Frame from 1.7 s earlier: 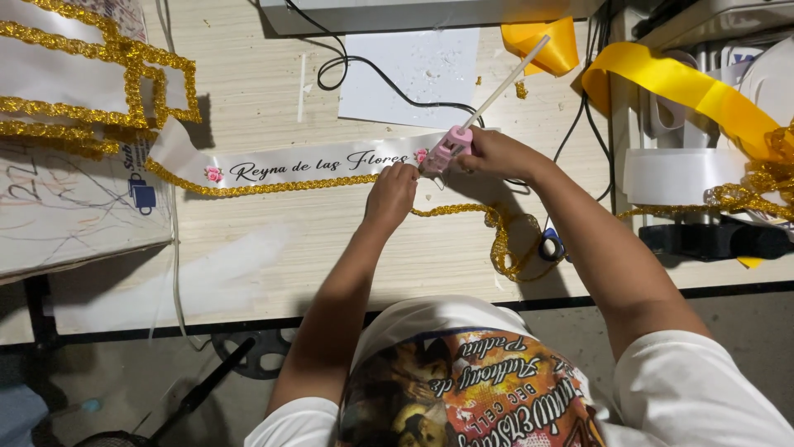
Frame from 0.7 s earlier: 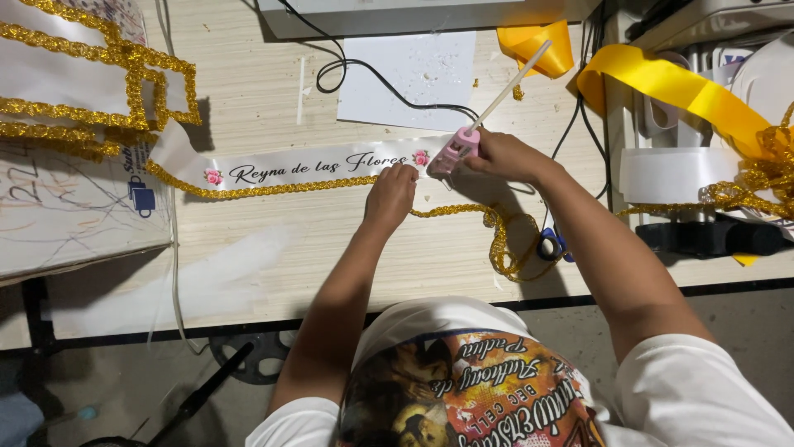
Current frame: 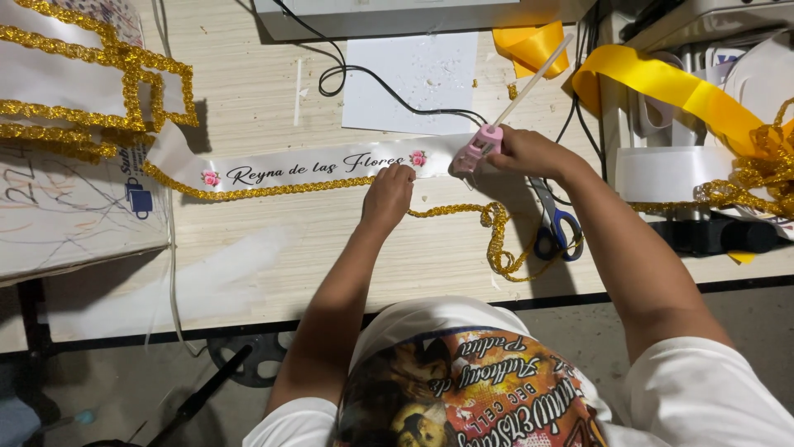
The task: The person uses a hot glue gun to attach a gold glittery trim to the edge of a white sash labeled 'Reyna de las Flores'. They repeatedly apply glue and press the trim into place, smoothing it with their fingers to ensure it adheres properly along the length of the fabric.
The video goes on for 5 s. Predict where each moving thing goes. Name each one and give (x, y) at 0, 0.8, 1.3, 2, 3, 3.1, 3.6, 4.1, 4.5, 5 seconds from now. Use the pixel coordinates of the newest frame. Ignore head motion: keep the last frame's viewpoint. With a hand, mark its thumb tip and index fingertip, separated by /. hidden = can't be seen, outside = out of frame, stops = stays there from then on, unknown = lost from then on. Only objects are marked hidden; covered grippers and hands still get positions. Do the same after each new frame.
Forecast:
pink hot glue gun: (479, 148) (497, 146) (525, 95) (472, 56) stops
right hand: (489, 160)/(489, 143) (508, 161)/(511, 145) (526, 109)/(524, 98) (483, 78)/(500, 59) (426, 195)/(421, 195) (414, 196)/(420, 199) (468, 183)/(467, 187) (478, 169)/(485, 163) stops

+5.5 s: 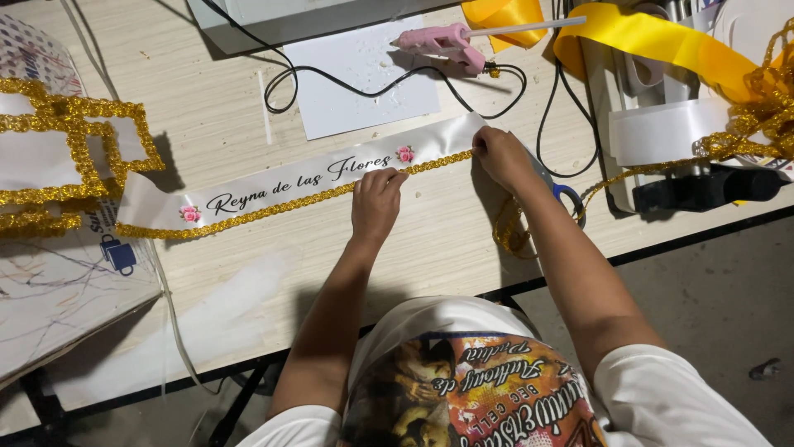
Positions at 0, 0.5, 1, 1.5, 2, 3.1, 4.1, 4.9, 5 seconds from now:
right hand: (475, 148)/(477, 147) (475, 152)/(475, 147) (486, 154)/(481, 147) (438, 193)/(437, 176) (468, 172)/(467, 162) (470, 172)/(466, 158) (435, 195)/(426, 175) (471, 179)/(464, 158) (468, 178)/(463, 158)

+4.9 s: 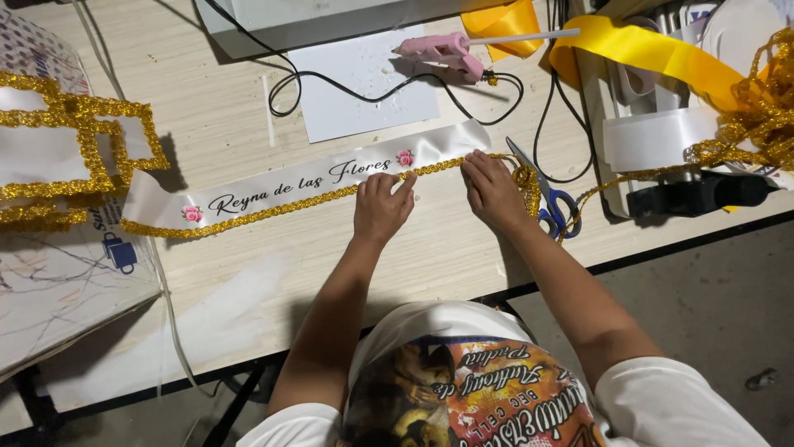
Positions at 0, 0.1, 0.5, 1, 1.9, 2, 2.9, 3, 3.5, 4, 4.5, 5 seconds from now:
right hand: (470, 180)/(464, 159) (467, 180)/(463, 160) (463, 184)/(462, 158) (481, 166)/(480, 153) (461, 193)/(449, 175) (463, 191)/(452, 174) (461, 188)/(458, 163) (458, 190)/(456, 161) (455, 194)/(455, 162) (463, 189)/(464, 165) (421, 206)/(417, 177) (462, 194)/(453, 169)

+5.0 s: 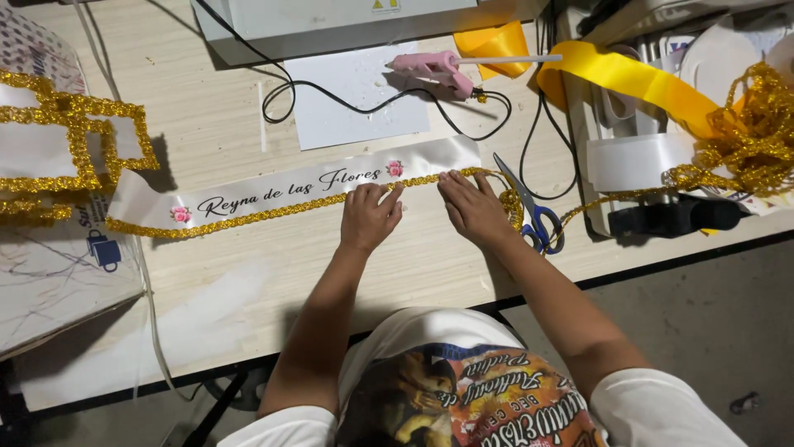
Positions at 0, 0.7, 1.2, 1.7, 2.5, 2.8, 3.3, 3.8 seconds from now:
white lettered sash: (290, 189) (289, 187) (276, 188) stops
gold glittery trim: (406, 183) (402, 185) (390, 186) stops
left hand: (398, 204)/(401, 186) (360, 216)/(359, 201) (309, 214)/(302, 208) (433, 192)/(433, 184) (436, 186)/(428, 179) (433, 187)/(430, 175) (434, 193)/(433, 180) (435, 194)/(436, 179)
right hand: (449, 205)/(441, 180) (472, 185)/(469, 170) (474, 174)/(480, 166) (471, 174)/(475, 170) (439, 227)/(431, 213) (460, 179)/(467, 170) (464, 114)/(479, 91) (435, 73)/(440, 54)

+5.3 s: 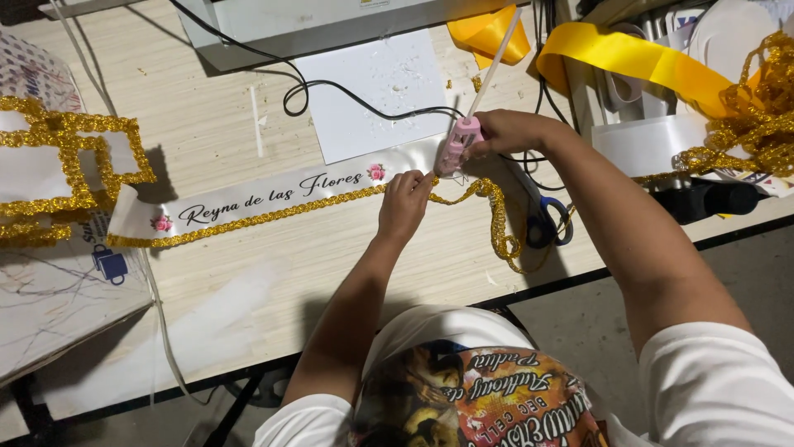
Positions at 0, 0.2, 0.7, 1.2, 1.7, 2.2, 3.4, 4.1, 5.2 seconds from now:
pink hot glue gun: (458, 144) (458, 143) (462, 142) (474, 140) (479, 151) (517, 109) (427, 63) stops
right hand: (468, 158)/(465, 141) (469, 157)/(465, 139) (473, 154)/(469, 134) (485, 153)/(481, 133) (489, 164)/(486, 145) (518, 123)/(518, 114) (444, 188)/(446, 183) (467, 185)/(470, 188) (464, 174)/(480, 170)

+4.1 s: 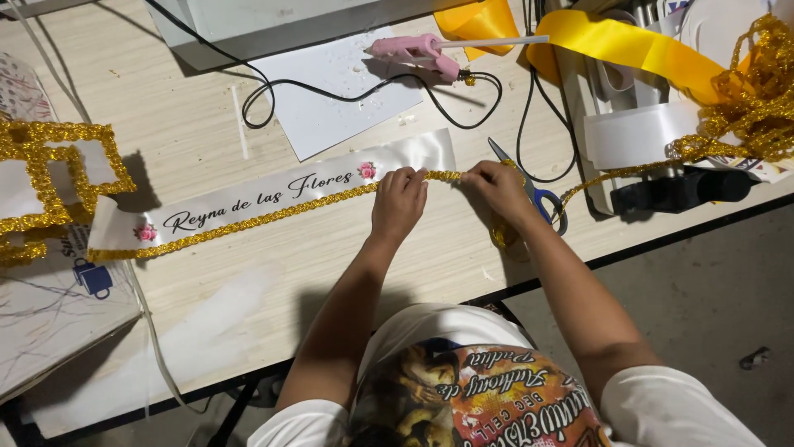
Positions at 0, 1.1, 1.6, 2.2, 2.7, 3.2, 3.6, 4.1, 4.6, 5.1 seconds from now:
right hand: (463, 178)/(466, 181) (459, 167)/(475, 163) (460, 176)/(460, 163) (442, 195)/(439, 178) (445, 194)/(443, 175) (466, 186)/(463, 167) (454, 188)/(453, 166) (445, 194)/(443, 171) (455, 188)/(458, 165) (463, 185)/(469, 159)

